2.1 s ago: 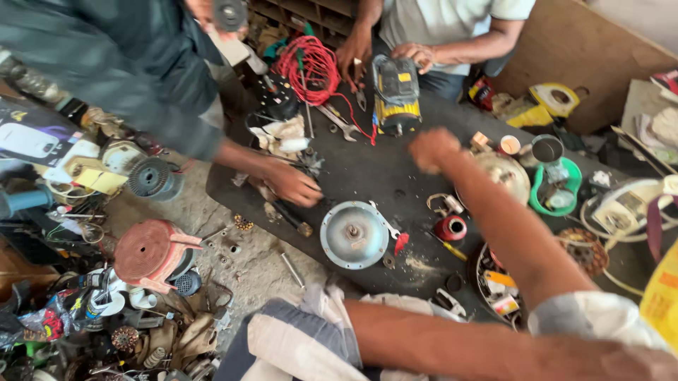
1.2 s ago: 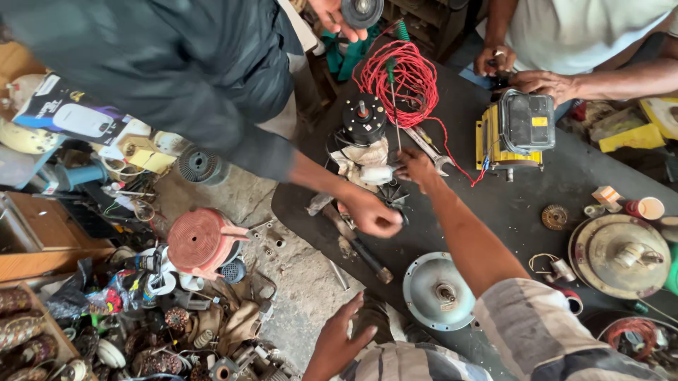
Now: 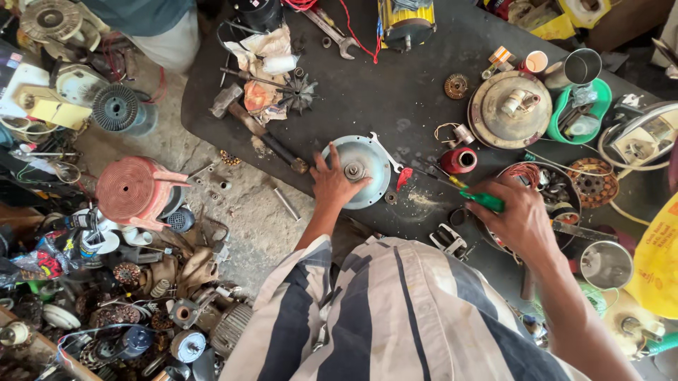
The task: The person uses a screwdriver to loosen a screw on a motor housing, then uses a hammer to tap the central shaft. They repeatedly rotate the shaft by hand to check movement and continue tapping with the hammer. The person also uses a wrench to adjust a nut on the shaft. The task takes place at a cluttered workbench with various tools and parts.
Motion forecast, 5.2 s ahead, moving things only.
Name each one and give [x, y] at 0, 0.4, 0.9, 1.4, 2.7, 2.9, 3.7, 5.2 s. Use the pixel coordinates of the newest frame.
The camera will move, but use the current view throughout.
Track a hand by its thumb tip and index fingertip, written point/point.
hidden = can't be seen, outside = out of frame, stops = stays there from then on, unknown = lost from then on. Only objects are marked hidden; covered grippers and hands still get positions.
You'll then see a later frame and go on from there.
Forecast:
green-handled screwdriver: [458, 189] [460, 205] [448, 199] [448, 198] [442, 189] [437, 189] [412, 169] [410, 153]
left hand: [371, 185]/[330, 141] [372, 190]/[340, 138] [373, 189]/[342, 137] [373, 189]/[343, 137] [374, 189]/[344, 138] stops
right hand: [471, 207]/[475, 191] [495, 219]/[488, 202] [491, 208]/[483, 194] [491, 202]/[485, 192] [489, 191]/[487, 181] [485, 194]/[483, 183] [480, 184]/[442, 169] [464, 154]/[463, 152]

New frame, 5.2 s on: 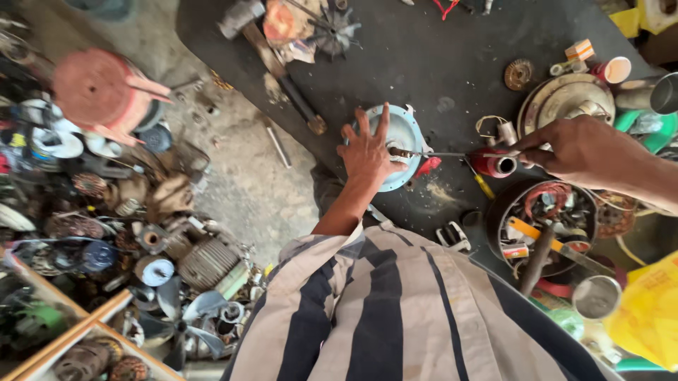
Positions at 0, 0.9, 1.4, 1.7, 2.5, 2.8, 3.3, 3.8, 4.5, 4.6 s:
green-handled screwdriver: [482, 155] [475, 163] [484, 158] [484, 162] [496, 157] [513, 180] [495, 216] [489, 215] stops
light blue round motor housing: [389, 148] [386, 146] [388, 144] [389, 145] [385, 152] [376, 152] stops
left hand: [403, 170]/[385, 101] [404, 167]/[382, 101] [405, 169]/[385, 100] [405, 169]/[386, 99] [403, 164]/[362, 112] [390, 165]/[346, 118] [401, 163]/[361, 104] stops
right hand: [525, 160]/[520, 153] [533, 201]/[499, 165] [519, 177]/[510, 164] [550, 183]/[511, 162] [531, 177]/[519, 157] [545, 213]/[536, 185] [525, 247]/[519, 226] [517, 243]/[510, 224] [516, 242]/[509, 218] [516, 241]/[509, 216]

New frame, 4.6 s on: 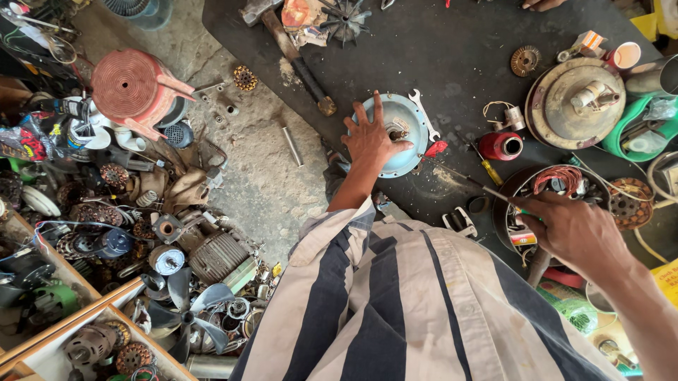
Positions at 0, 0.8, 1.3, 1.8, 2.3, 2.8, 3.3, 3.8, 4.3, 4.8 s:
green-handled screwdriver: [495, 194] [498, 166] [495, 163] [492, 158] [483, 145] [486, 141] [491, 141] [482, 131] [486, 132] [519, 133]
light blue round motor housing: [390, 135] [397, 127] stops
left hand: [412, 148]/[377, 91] [418, 133]/[368, 87] [419, 131]/[370, 85] [417, 132]/[385, 78] [416, 126]/[385, 78] [420, 128]/[391, 75] [423, 130]/[395, 77] [417, 128]/[383, 77] [418, 124]/[383, 75] [414, 124]/[384, 88]
right hand: [522, 220]/[515, 197] [534, 199]/[528, 177] [532, 193]/[529, 175] [553, 179]/[511, 157] [545, 166]/[510, 150] [557, 162]/[520, 140] [533, 158]/[517, 143] [547, 147]/[512, 126] [543, 149]/[518, 133] [549, 159]/[540, 136]

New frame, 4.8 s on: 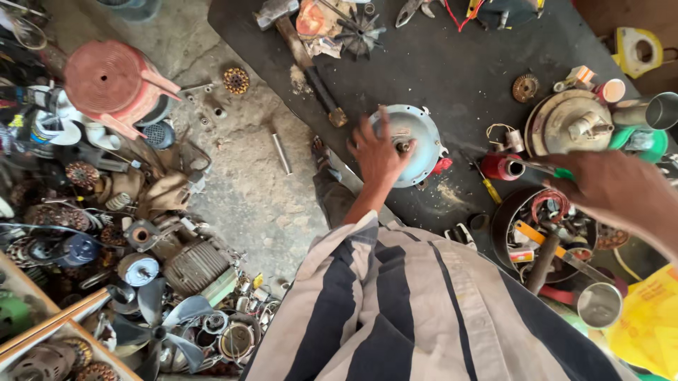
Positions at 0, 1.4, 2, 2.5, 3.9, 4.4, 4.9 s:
green-handled screwdriver: [521, 162] [557, 221] [537, 209] [529, 204] [472, 125] [602, 195] [537, 172]
small wooden-handled hammer: [546, 255] [546, 255] [546, 255] [546, 255] [546, 255] [546, 255] [545, 277]
left hand: [416, 147]/[388, 111] [416, 147]/[399, 108] [417, 148]/[399, 108] [418, 148]/[399, 108] [423, 150]/[406, 110] [421, 160]/[401, 102] [405, 173]/[380, 110]
right hand: [551, 188]/[540, 165] [538, 249]/[531, 229] [531, 242]/[527, 225] [533, 238]/[528, 221] [530, 176]/[519, 166] [559, 222]/[561, 200] [535, 268]/[553, 250]

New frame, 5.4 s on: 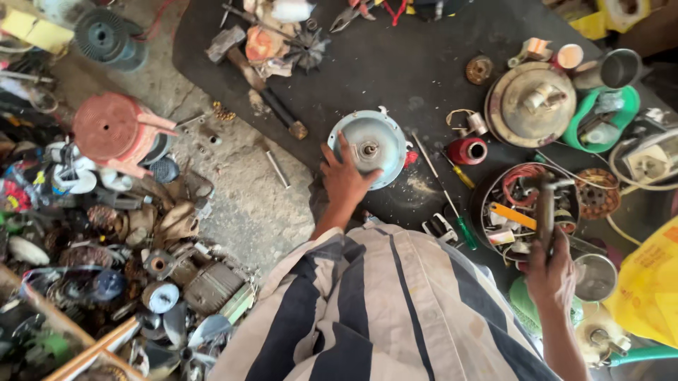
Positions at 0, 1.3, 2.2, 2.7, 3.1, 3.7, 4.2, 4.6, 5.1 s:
small wooden-handled hammer: [546, 220] [412, 154] [416, 169] [430, 192] stops
left hand: [380, 172]/[339, 128] [381, 174]/[349, 115] [393, 171]/[354, 119] [387, 172]/[345, 121] [389, 169]/[342, 119] [391, 169]/[350, 117] stops
right hand: [533, 242]/[546, 227] [411, 174]/[426, 169] [418, 183]/[434, 174] [425, 194]/[427, 173] [377, 148]/[384, 145] [379, 135]/[398, 135] [386, 137]/[394, 131] [382, 131]/[396, 144] [388, 140]/[399, 133]

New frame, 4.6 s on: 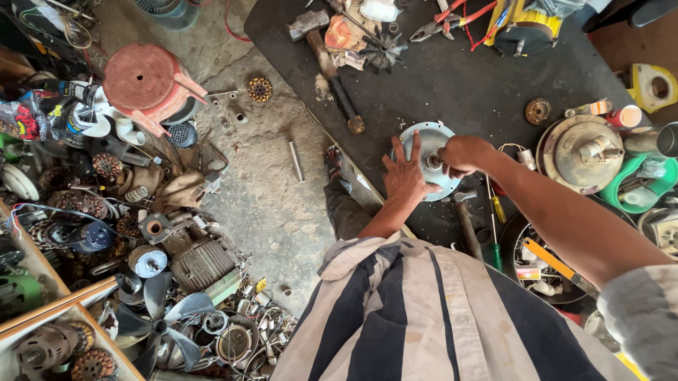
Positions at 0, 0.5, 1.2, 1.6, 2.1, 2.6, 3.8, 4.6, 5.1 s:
light blue round motor housing: [430, 161] [430, 161] [431, 161] [432, 159] [433, 160] [434, 157] [429, 162] [428, 164] [469, 160]
left hand: [440, 193]/[414, 130] [441, 194]/[416, 130] [441, 192]/[417, 129] [442, 192]/[418, 128] [443, 193]/[419, 129] [442, 192]/[419, 128] [441, 194]/[418, 130] [438, 194]/[413, 132] [466, 227]/[404, 149]
right hand: [437, 153]/[446, 169] [439, 163]/[450, 160] [445, 168]/[449, 162] [441, 154]/[444, 173] [447, 167]/[442, 155] [452, 144]/[454, 164] [444, 169]/[448, 161] [451, 138]/[434, 144] [588, 96]/[530, 130]

